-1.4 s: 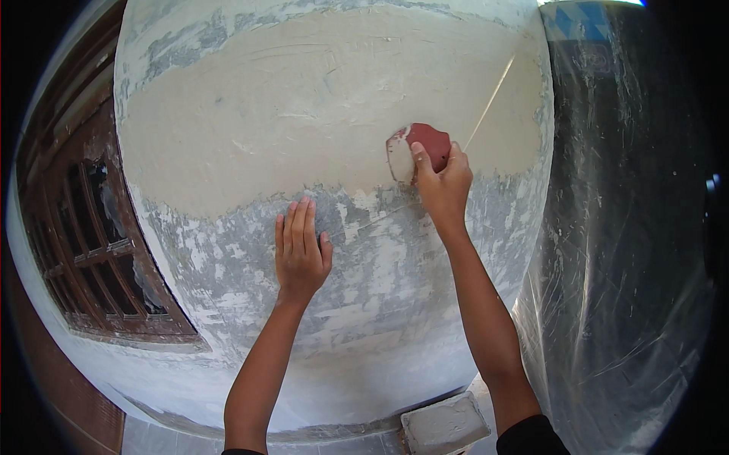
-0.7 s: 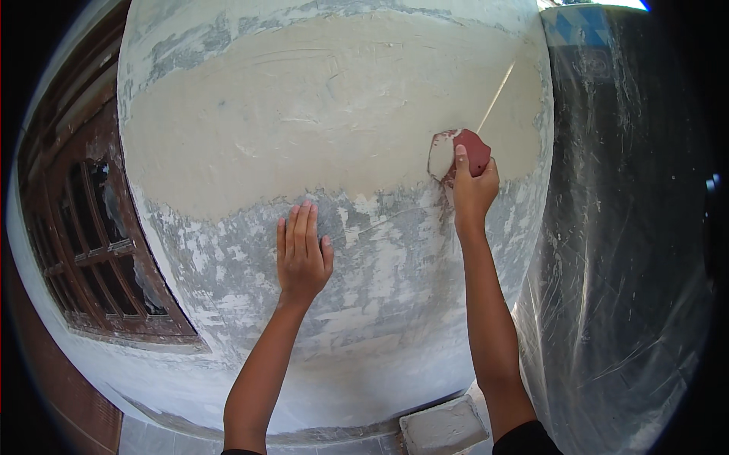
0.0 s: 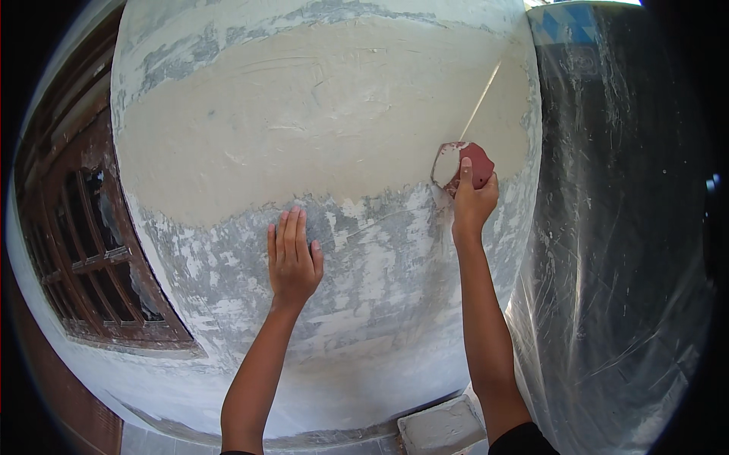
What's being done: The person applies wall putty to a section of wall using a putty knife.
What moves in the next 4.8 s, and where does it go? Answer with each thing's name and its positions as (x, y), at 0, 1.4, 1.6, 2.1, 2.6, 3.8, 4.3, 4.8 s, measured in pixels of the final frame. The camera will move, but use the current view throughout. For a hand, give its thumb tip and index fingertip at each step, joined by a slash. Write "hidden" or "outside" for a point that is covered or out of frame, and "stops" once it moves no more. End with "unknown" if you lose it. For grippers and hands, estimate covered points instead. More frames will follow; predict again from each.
red plastic putty knife: (462, 167) (457, 155) (398, 172) (459, 161) (459, 160) (382, 182) (396, 182) (363, 173)
right hand: (453, 157)/(454, 163) (448, 143)/(452, 152) (413, 159)/(425, 159) (459, 152)/(459, 157) (455, 150)/(457, 156) (384, 177)/(401, 166) (411, 174)/(424, 169) (373, 168)/(389, 154)

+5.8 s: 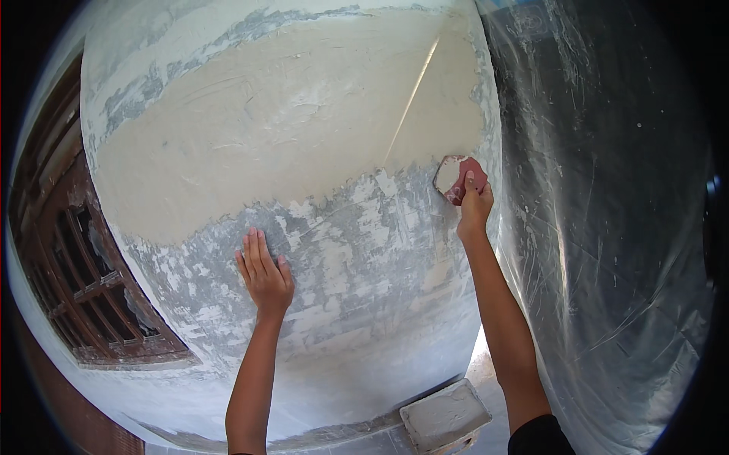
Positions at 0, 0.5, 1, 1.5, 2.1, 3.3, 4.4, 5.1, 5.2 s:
red plastic putty knife: (461, 180) (445, 243) (454, 363) (455, 426) (443, 430) (448, 436) (446, 407) (371, 292) (341, 271)
left hand: (279, 256)/(261, 232) (326, 307)/(312, 283) (380, 392)/(373, 379) (412, 453)/(407, 445) (415, 452)/(409, 442) (415, 452)/(410, 442) (378, 419)/(369, 406) (263, 320)/(246, 296) (255, 302)/(236, 277)
right hand: (470, 171)/(469, 172) (458, 236)/(451, 233) (462, 355)/(459, 355) (461, 424)/(460, 421) (450, 431)/(446, 429) (448, 432)/(446, 431) (452, 406)/(446, 402) (379, 300)/(374, 289) (348, 279)/(347, 265)

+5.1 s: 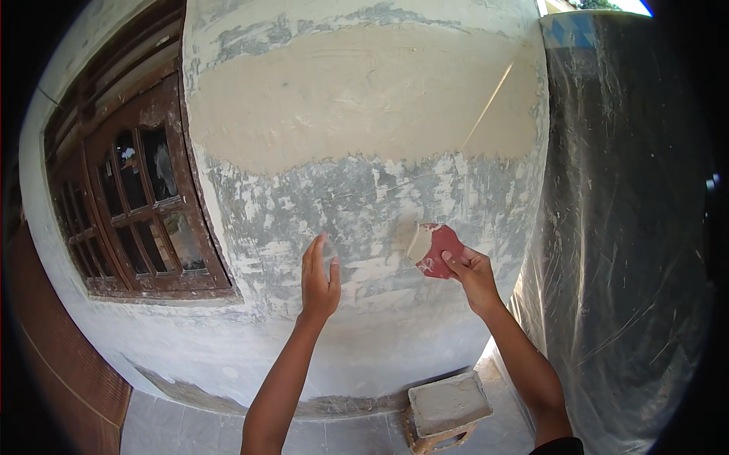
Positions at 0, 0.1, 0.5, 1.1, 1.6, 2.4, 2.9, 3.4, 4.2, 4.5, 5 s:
red plastic putty knife: (436, 249) (420, 223) (363, 174) (358, 180) (361, 189) (362, 209) (376, 154) (388, 155) (426, 156) (429, 160) (435, 162)
left hand: (333, 259)/(322, 235) (331, 241)/(318, 215) (316, 217)/(304, 190) (317, 219)/(310, 194) (319, 221)/(312, 196) (322, 207)/(317, 183) stops
right hand: (443, 256)/(438, 248) (426, 230)/(424, 220) (369, 195)/(366, 182) (362, 201)/(353, 180) (368, 210)/(356, 189) (375, 221)/(366, 208) (373, 151)/(393, 148) (384, 151)/(401, 153) (418, 149)/(427, 154) (422, 154)/(431, 156) (435, 154)/(440, 159)

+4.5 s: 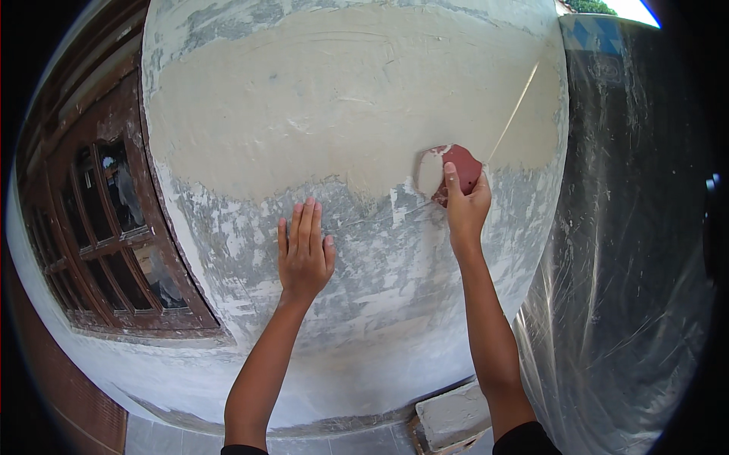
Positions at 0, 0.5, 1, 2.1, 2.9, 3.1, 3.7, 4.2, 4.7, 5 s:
red plastic putty knife: (449, 174) (454, 175) (425, 192) (442, 150) (421, 171) (474, 169) (489, 174) (424, 164) (499, 174) (430, 169)
left hand: (324, 237)/(316, 207) (322, 236)/(314, 206) (320, 236)/(312, 207) (323, 236)/(314, 206) (318, 237)/(311, 208) (318, 236)/(310, 207) (320, 236)/(313, 207) (312, 238)/(303, 208) (315, 240)/(305, 209) (319, 248)/(303, 221)
right hand: (442, 167)/(449, 168) (455, 167)/(457, 171) (439, 178)/(447, 175) (427, 143)/(437, 149) (427, 163)/(437, 162) (467, 157)/(467, 163) (484, 162)/(485, 165) (447, 154)/(458, 156) (499, 163)/(502, 168) (448, 163)/(459, 161)

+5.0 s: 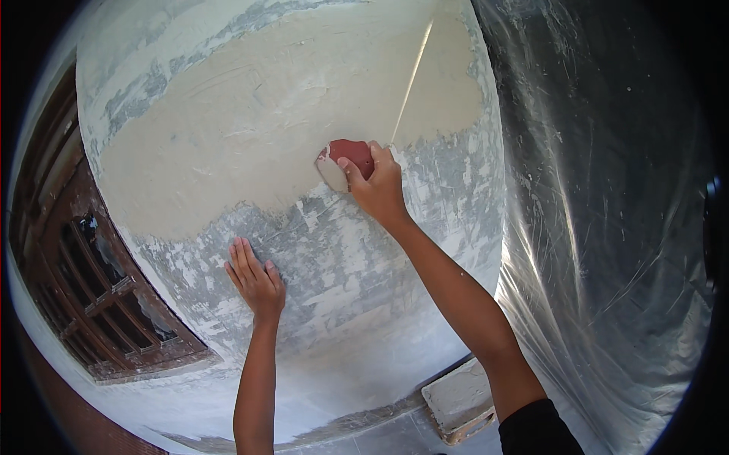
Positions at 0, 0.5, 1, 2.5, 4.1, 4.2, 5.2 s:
red plastic putty knife: (345, 164) (455, 215) (484, 332) (475, 409) (488, 272) (486, 265) (395, 173)
left hand: (266, 262)/(245, 241) (322, 295)/(303, 273) (399, 378)/(391, 365) (444, 431)/(433, 423) (369, 312)/(354, 291) (364, 306)/(349, 285) (342, 229)/(322, 207)
right hand: (360, 154)/(376, 147) (466, 206)/(459, 203) (491, 324)/(488, 325) (478, 406)/(475, 405) (497, 274)/(489, 266) (497, 267)/(488, 259) (403, 192)/(392, 172)

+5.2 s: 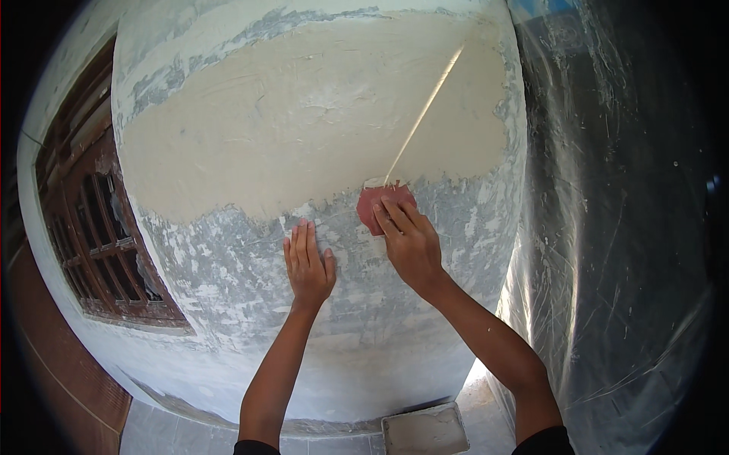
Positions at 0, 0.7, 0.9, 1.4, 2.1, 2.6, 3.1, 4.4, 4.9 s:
red plastic putty knife: (385, 208) (395, 246) (395, 269) (404, 181) (408, 182) (459, 178) (434, 187) (476, 158) (410, 151)
left hand: (326, 250)/(309, 224) (335, 252)/(320, 224) (334, 245)/(324, 217) (335, 244)/(325, 217) unknown
right hand: (391, 229)/(380, 207) (400, 266)/(391, 246) (401, 286)/(392, 267) (401, 177)/(419, 175) (406, 174)/(422, 171) (461, 169)/(463, 173) (462, 173)/(464, 171) (480, 147)/(479, 152) (417, 140)/(429, 142)

